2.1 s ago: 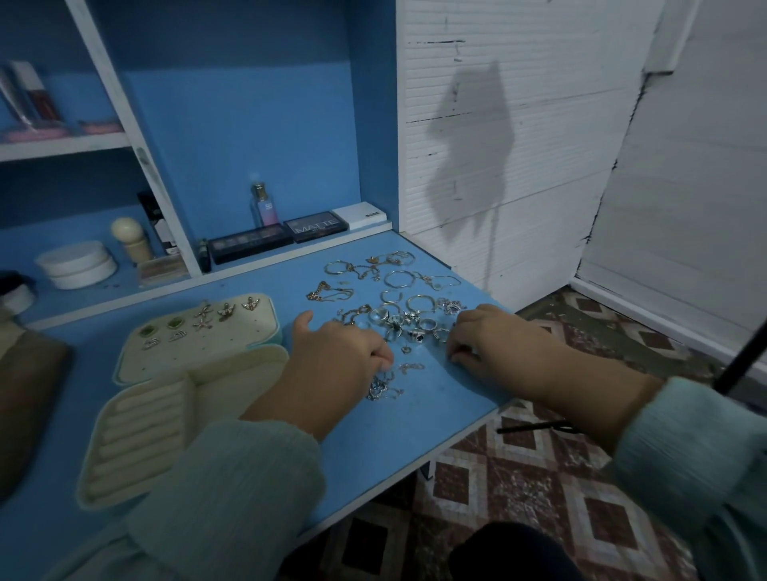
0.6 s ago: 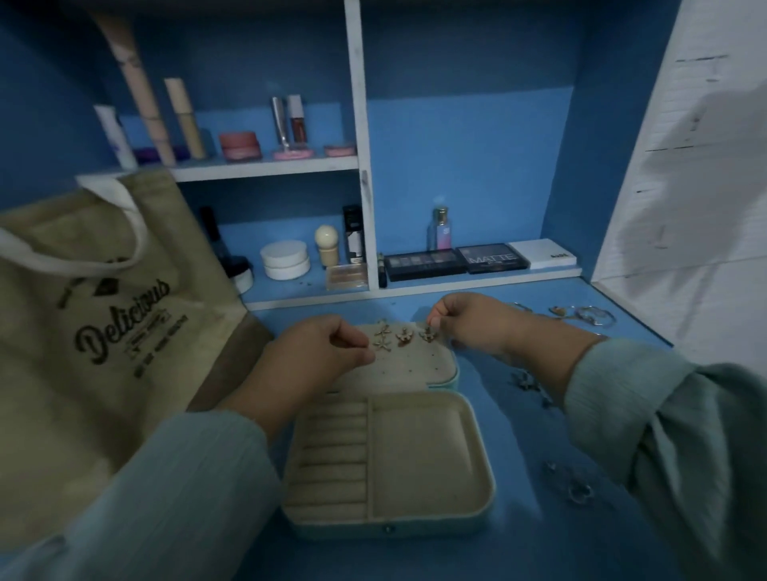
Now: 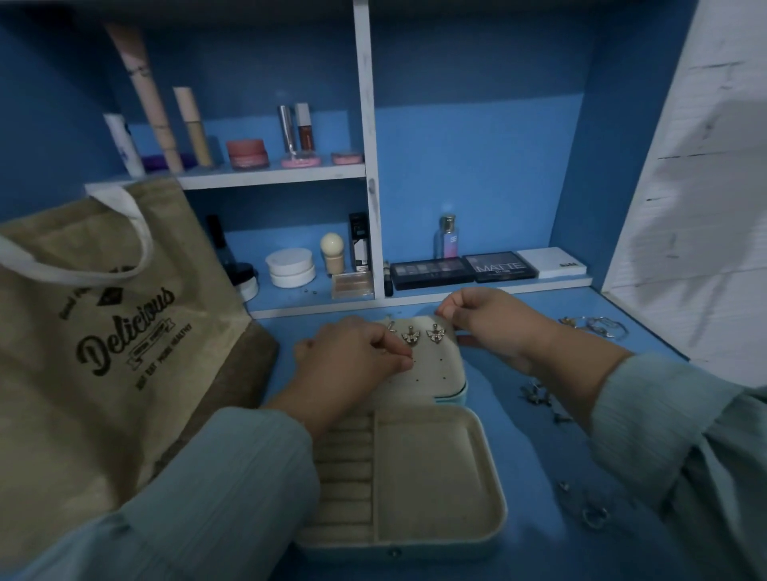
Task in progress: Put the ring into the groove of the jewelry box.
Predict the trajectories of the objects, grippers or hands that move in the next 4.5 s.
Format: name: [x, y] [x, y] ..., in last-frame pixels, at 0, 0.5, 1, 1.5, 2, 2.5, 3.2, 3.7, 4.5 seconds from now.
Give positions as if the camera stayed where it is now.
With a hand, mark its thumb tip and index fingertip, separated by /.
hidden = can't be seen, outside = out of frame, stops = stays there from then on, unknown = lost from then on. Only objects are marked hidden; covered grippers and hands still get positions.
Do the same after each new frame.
cream perforated earring flap of the jewelry box: [405, 359] [402, 352] [402, 349] [403, 348] [402, 347] [400, 347] [387, 380] [385, 393] [384, 374]
left hand: [415, 351]/[409, 356] [441, 331]/[444, 333] [448, 328]/[449, 329] [439, 324]/[438, 326] [441, 321]/[433, 315] [445, 318]/[432, 271] [461, 375]/[441, 361] [447, 387]/[431, 385] [454, 362]/[440, 345]
right hand: [442, 310]/[436, 319] [452, 295]/[446, 303] [451, 297]/[445, 303] [451, 297]/[445, 303] [451, 293]/[447, 299] [463, 296]/[460, 298] [453, 367]/[443, 372] [457, 384]/[445, 386] [449, 359]/[438, 368]

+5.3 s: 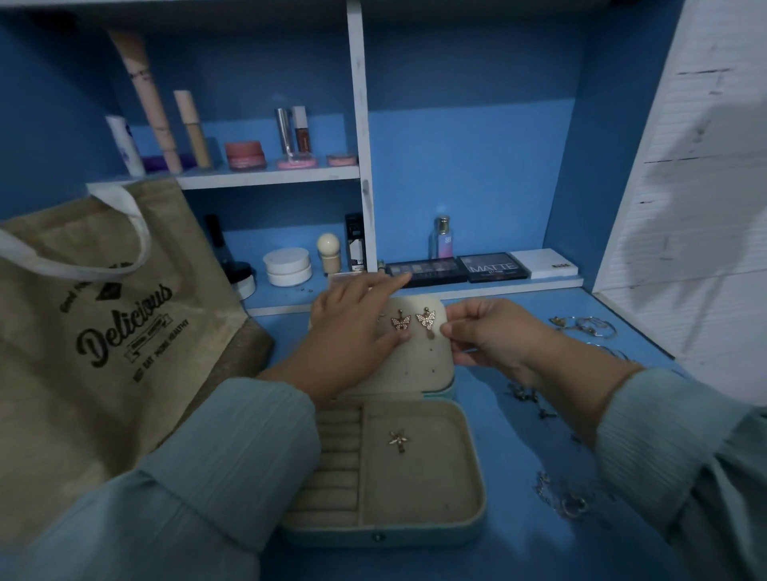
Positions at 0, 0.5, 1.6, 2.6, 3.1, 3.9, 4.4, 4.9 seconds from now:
cream perforated earring flap of the jewelry box: [386, 345] [388, 349] [380, 343] [388, 363] stops
starfish earring: [398, 441] [399, 442] [387, 384] [332, 357] [305, 343] [289, 340] [296, 338] [311, 344]
left hand: [412, 323]/[413, 263] [411, 420]/[405, 391] [393, 379]/[384, 363] [337, 352]/[325, 361] [305, 342]/[296, 348] [289, 331]/[280, 338] [298, 333]/[288, 338] [312, 339]/[300, 343]
right hand: [440, 330]/[431, 323] [441, 337]/[431, 336] [441, 329]/[433, 321] [431, 351]/[438, 354] [373, 293]/[371, 297] [317, 275]/[315, 273] [320, 291]/[322, 293] [356, 320]/[355, 328]

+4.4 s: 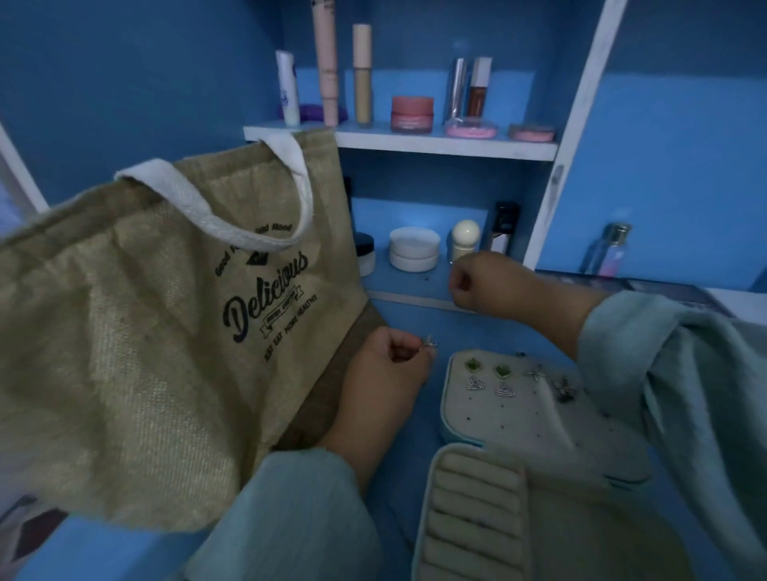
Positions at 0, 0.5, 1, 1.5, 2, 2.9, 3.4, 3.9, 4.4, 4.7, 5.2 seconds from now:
cream perforated earring flap of the jewelry box: [537, 411] [537, 411] [537, 411] [537, 411] [546, 395] [561, 397] [561, 394] [564, 399] stops
starfish earring: [428, 344] [444, 358] [445, 358] [461, 364] [522, 387] [560, 397] [543, 385] [552, 398] [562, 397] [564, 400] [564, 389]
left hand: [436, 342]/[425, 346] [451, 354]/[438, 356] [452, 355]/[440, 356] [467, 363]/[458, 357] [520, 387]/[525, 387] [549, 390]/[586, 393] [541, 369]/[551, 345] [544, 388]/[548, 373] [546, 399]/[558, 382] [568, 381]/[567, 357] [558, 384]/[537, 333]
right hand: [455, 290]/[456, 292] [492, 335]/[490, 345] [495, 325]/[485, 327] [545, 340]/[552, 358] [580, 327]/[585, 345] [616, 324]/[619, 343] [620, 326]/[614, 339] [623, 327]/[623, 346] [629, 332]/[630, 349] [632, 331]/[632, 351] [641, 333]/[632, 351]

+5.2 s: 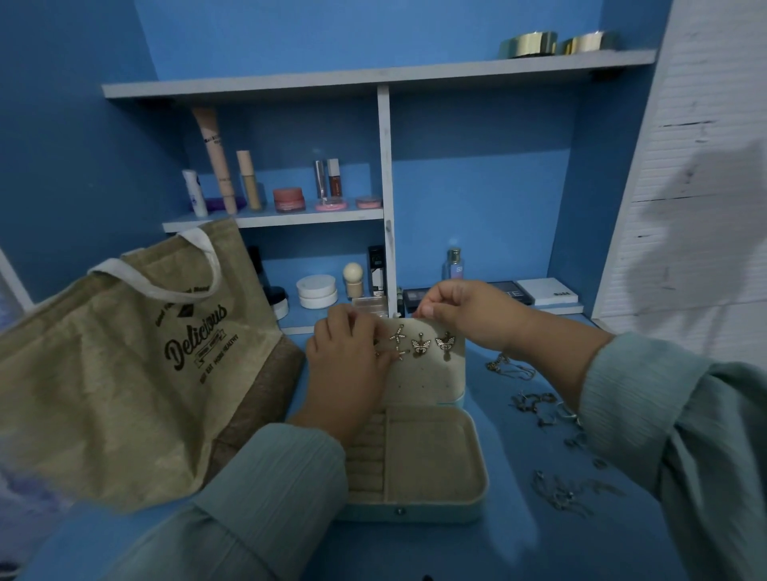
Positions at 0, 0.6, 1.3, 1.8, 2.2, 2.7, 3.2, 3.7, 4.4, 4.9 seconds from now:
cream perforated earring flap of the jewelry box: [399, 362] [400, 405] [405, 422] [405, 424] [406, 425] [406, 425] [408, 421] [410, 419] [401, 364] [401, 358]
left hand: [393, 350]/[377, 323] [387, 403]/[378, 393] [387, 418]/[373, 415] [388, 419]/[374, 419] [388, 417]/[372, 421] [388, 417]/[373, 421] [385, 414]/[373, 417] [384, 413]/[375, 416] [393, 355]/[382, 317] [375, 343]/[364, 299]
right hand: [418, 307]/[416, 318] [391, 360]/[390, 368] [390, 402]/[388, 407] [390, 412]/[386, 407] [397, 407]/[390, 413] [394, 411]/[387, 416] [392, 365]/[381, 361] [388, 364]/[385, 368] [447, 321]/[444, 328] [459, 313]/[455, 316]

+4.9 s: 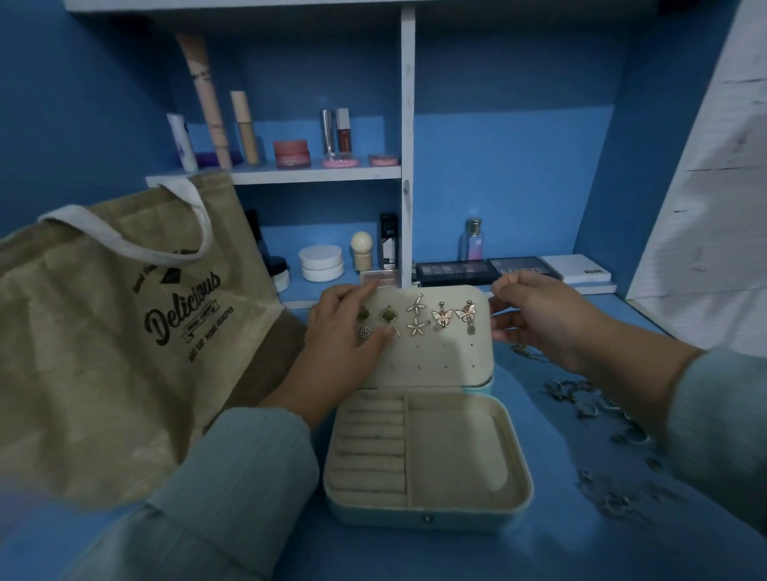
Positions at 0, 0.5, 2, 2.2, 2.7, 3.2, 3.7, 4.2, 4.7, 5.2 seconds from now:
cream perforated earring flap of the jewelry box: [422, 337] [425, 342] [423, 403] [422, 405] [423, 405] [425, 389] [420, 344] [419, 341] [422, 356] [431, 364]
left hand: [393, 319]/[380, 268] [395, 317]/[389, 285] [387, 394]/[379, 382] [386, 394]/[378, 383] [385, 388]/[376, 379] [388, 381]/[383, 360] [394, 326]/[375, 293] [365, 322]/[376, 317] [369, 348]/[383, 354] [403, 371]/[394, 332]
right hand: [491, 287]/[487, 291] [448, 268]/[446, 274] [390, 355]/[392, 364] [384, 358]/[383, 366] [382, 361]/[382, 369] [403, 327]/[404, 335] [490, 278]/[483, 286] [502, 297]/[493, 302] [489, 334]/[483, 341] [517, 371]/[518, 380]

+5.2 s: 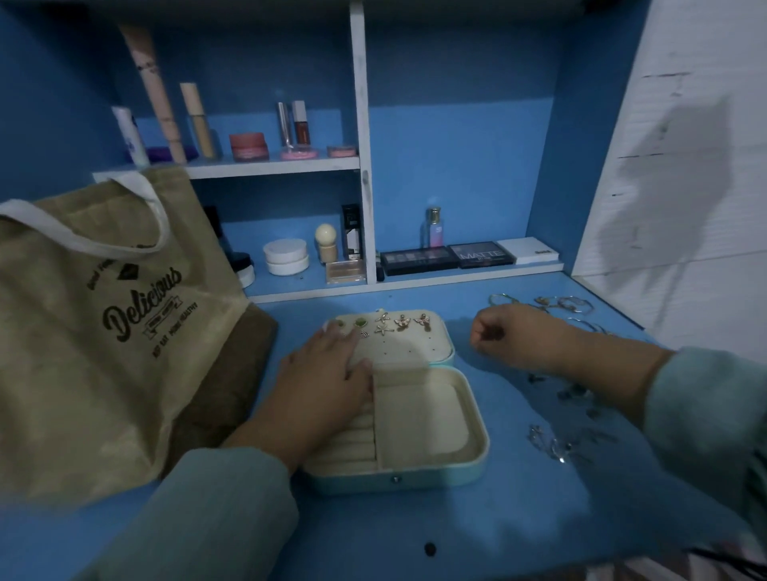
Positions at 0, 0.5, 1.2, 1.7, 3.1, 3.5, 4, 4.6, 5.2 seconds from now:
cream perforated earring flap of the jewelry box: [388, 339] [388, 339] [388, 339] [388, 339] [388, 339] [388, 339] [388, 339] [378, 340] [371, 325]
small silver jewelry piece: hidden hidden hidden hidden [502, 337] [417, 320] [374, 316] [395, 321] [359, 331]
left hand: [369, 351]/[359, 316] [431, 402]/[440, 355] [550, 398]/[551, 375] [527, 368]/[538, 361] [423, 331]/[418, 328] [354, 322]/[351, 320] [325, 316]/[328, 317] [333, 307]/[338, 314] [309, 292]/[322, 292]
right hand: [475, 344]/[475, 351] [499, 379]/[485, 378] [634, 405]/[615, 402] [599, 420]/[589, 413] [512, 344]/[499, 332] [427, 316]/[425, 326] [380, 320]/[368, 318] [392, 316]/[389, 321] [355, 332]/[360, 328]

